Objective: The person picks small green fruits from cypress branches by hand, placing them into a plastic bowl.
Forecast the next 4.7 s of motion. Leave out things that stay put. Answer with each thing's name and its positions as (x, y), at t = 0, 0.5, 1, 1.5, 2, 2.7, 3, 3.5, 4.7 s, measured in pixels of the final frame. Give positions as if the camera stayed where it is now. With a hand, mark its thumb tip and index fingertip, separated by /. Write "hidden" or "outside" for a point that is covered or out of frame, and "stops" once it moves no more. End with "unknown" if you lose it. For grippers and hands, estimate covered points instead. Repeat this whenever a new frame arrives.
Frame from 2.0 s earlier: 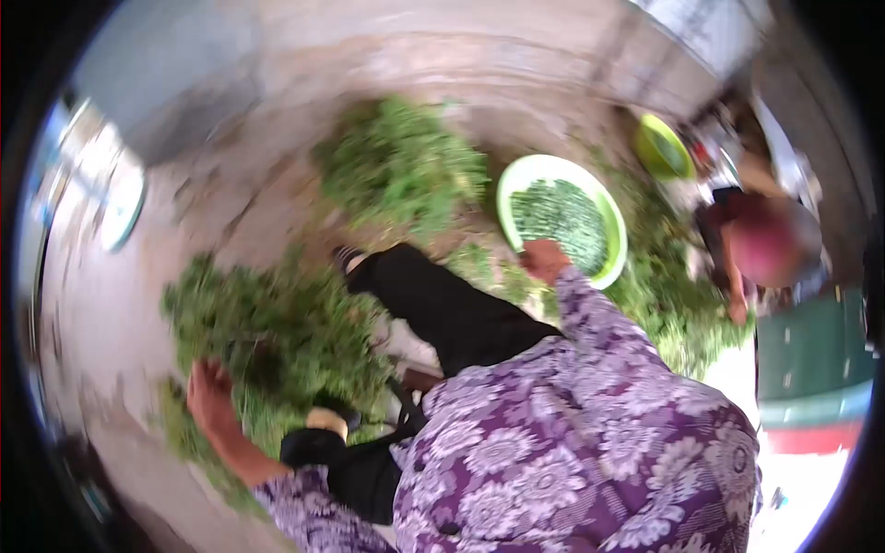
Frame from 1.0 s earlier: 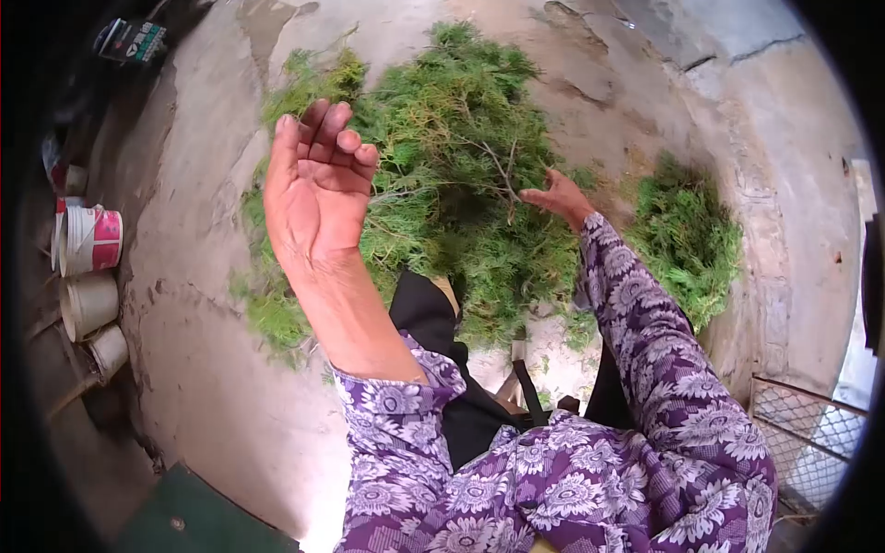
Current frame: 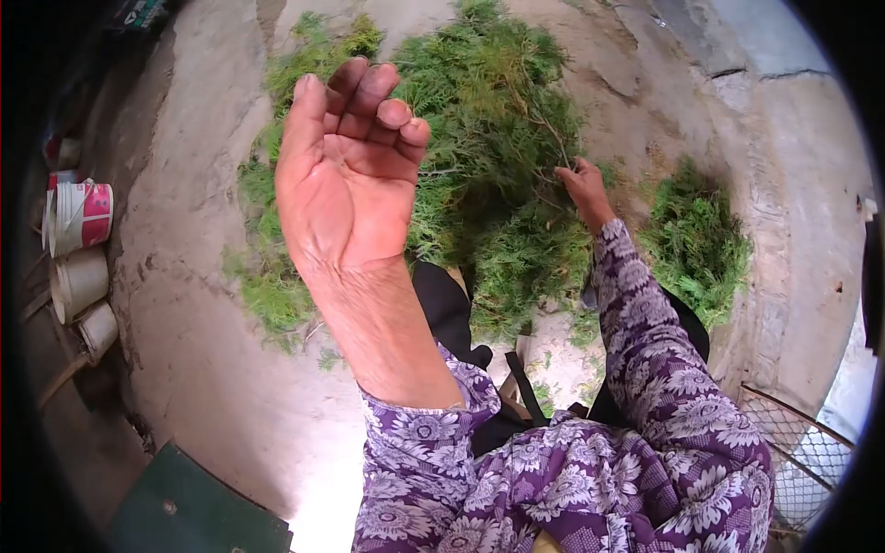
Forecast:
bunch of green cypress branches: (532, 127) (573, 151) (518, 161) (524, 171) (511, 160) (600, 125) (539, 149) (527, 171) (569, 159)
left hand: (303, 93)/(356, 69) (314, 91)/(368, 71) (318, 86)/(376, 66) (316, 84)/(369, 69) (292, 96)/(342, 78) unknown
right hand: (558, 168)/(568, 175) (609, 189)/(613, 187) (546, 192)/(557, 172) (457, 221)/(453, 201) (450, 211)/(457, 201) (686, 104)/(657, 89) (582, 167)/(557, 167) (568, 155)/(576, 143) (591, 160)/(597, 142)

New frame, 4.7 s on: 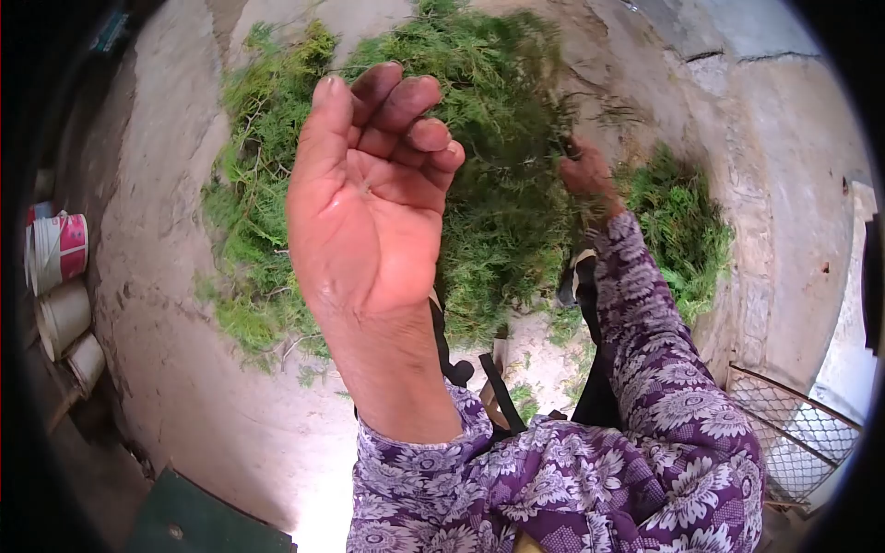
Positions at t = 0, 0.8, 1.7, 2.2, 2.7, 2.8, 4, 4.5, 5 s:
bunch of green cypress branches: (532, 159) (517, 197) (509, 194) (530, 218) (592, 234) (600, 233) (777, 345) (775, 330) (770, 345)
left hand: (320, 96)/(389, 74) (407, 62)/(468, 56) (381, 61)/(446, 55) (375, 75)/(441, 69) (481, 87)/(518, 98) (520, 105)/(550, 119) (632, 252)/(593, 140) (607, 296)/(626, 266) (650, 272)/(649, 259)
right hand: (557, 158)/(562, 138) (515, 229)/(525, 211) (493, 231)/(527, 211) (552, 225)/(574, 211) (624, 251)/(616, 243) (638, 249)/(626, 242) (792, 343)/(789, 317) (799, 347)/(801, 319) (784, 359)/(795, 328)

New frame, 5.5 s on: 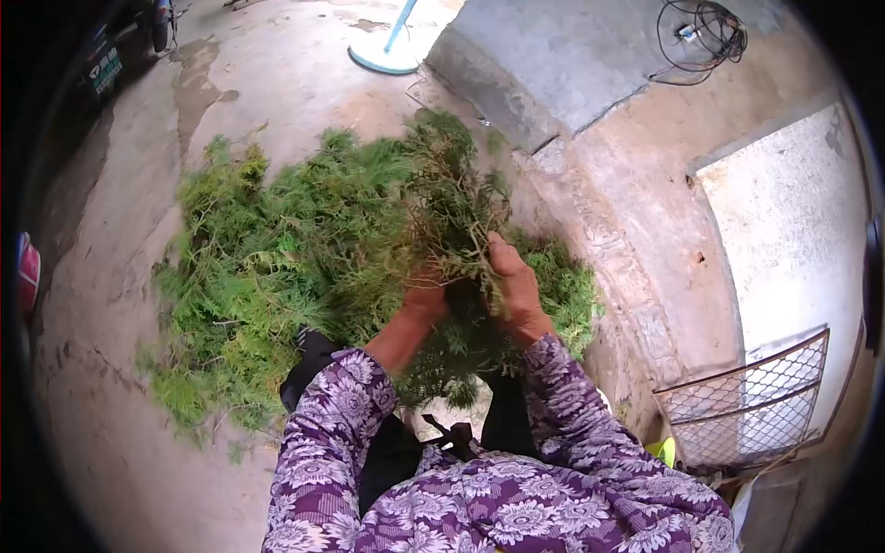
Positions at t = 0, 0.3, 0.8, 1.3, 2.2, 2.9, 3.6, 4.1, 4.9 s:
bunch of green cypress branches: (454, 242) (454, 246) (459, 256) (489, 279) (640, 262) (552, 307) (535, 283) stops
left hand: (451, 263)/(452, 247) (447, 239)/(454, 227) (441, 234)/(470, 234) (460, 232)/(486, 241) (494, 259)/(503, 281) (503, 298)/(492, 316) (555, 318)/(535, 298) (509, 271)/(487, 253) (507, 289)/(486, 260)
right hand: (486, 270)/(493, 233) (475, 269)/(483, 230) (453, 302)/(462, 250) (479, 299)/(473, 273) (636, 272)/(650, 267) (571, 308)/(589, 303) (527, 283)/(538, 272) (400, 342)/(400, 336) (412, 313)/(411, 314)

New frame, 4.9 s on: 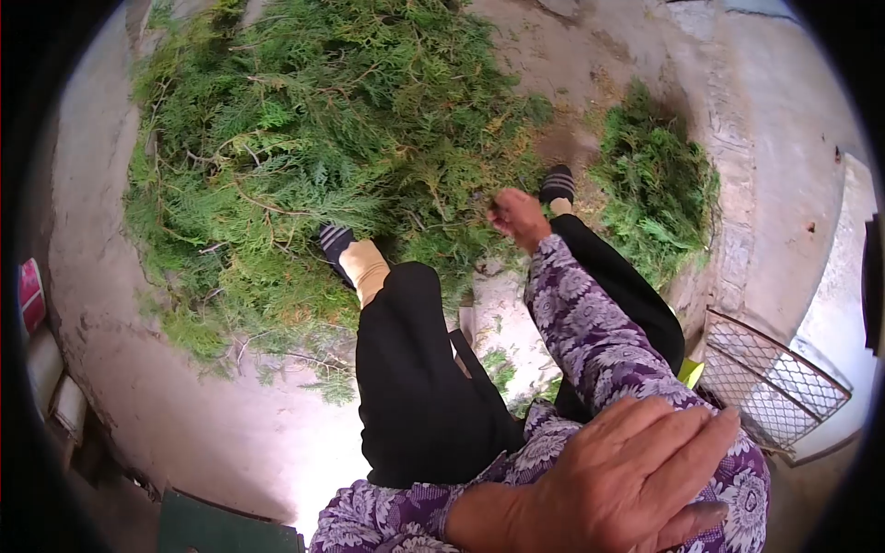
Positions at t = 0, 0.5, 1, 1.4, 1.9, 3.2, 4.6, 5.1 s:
bunch of green cypress branches: hidden hidden hidden hidden (279, 131) (340, 90) (503, 125) (531, 130)
left hand: (709, 519)/(728, 425) (656, 520)/(699, 448) (701, 527)/(716, 443) outside/(674, 477) outside outside/(498, 522) outside/(501, 531) outside/(585, 477)
right hand: (498, 196)/(495, 196) (708, 271)/(702, 268) (698, 295)/(695, 296) (424, 150)/(413, 90) (305, 209)/(265, 146) (354, 142)/(368, 68) (570, 178)/(563, 160) (549, 173)/(555, 156)

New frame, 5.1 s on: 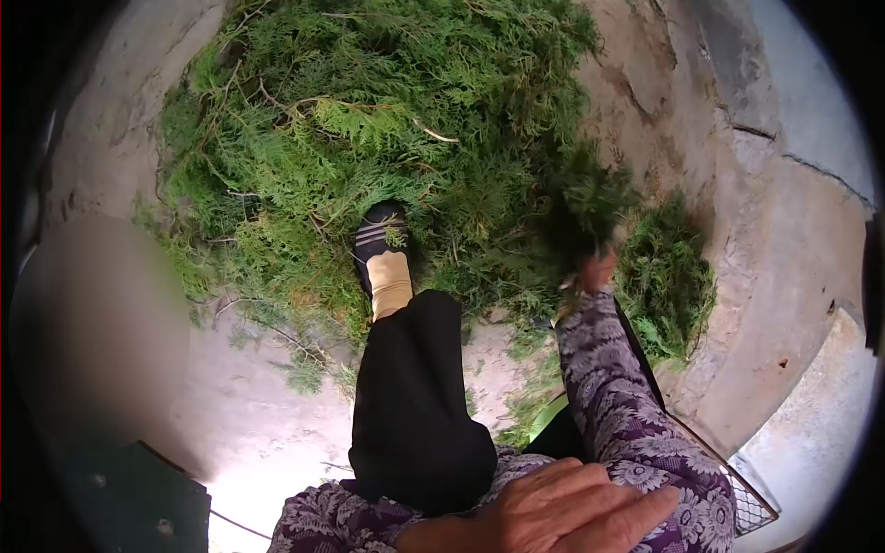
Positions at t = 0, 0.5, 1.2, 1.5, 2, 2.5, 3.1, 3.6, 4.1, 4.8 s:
bunch of green cypress branches: (581, 207) (515, 190) (511, 177) (517, 186) (514, 174) (517, 175) (543, 199) (633, 247) (657, 271) (756, 369)
left hand: outside/(669, 496) outside/(675, 481) outside/(658, 478) outside/(648, 495) outside/(657, 482) outside/(649, 492) outside/(643, 519) outside/(657, 522) outside/(666, 498) (686, 471)/(672, 414)
right hand: (582, 251)/(592, 237) (498, 211)/(545, 199) (473, 183)/(533, 188) (481, 197)/(538, 194) (480, 192)/(537, 192) (490, 201)/(540, 195) (543, 234)/(554, 224) (618, 275)/(618, 262) (666, 291)/(665, 279) (753, 386)/(751, 379)

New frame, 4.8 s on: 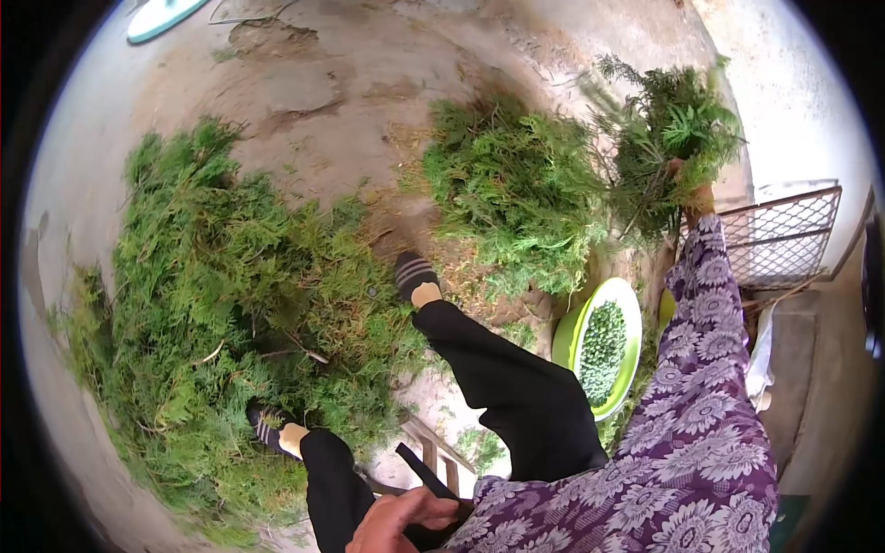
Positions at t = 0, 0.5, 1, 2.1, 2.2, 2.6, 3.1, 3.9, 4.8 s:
bunch of green cypress branches: (666, 145) (538, 183) (521, 186) stops
left hand: outside/(411, 486) (480, 432)/(439, 400) (505, 402)/(470, 376) outside/(365, 546) outside (403, 527)/(365, 510) outside outside outside
right hand: (684, 160)/(675, 157) (534, 222)/(569, 206) (538, 215)/(571, 200) (467, 298)/(453, 261) (510, 306)/(502, 268) (581, 362)/(583, 333) (582, 358)/(588, 321) (581, 361)/(585, 326) (437, 446)/(429, 408)

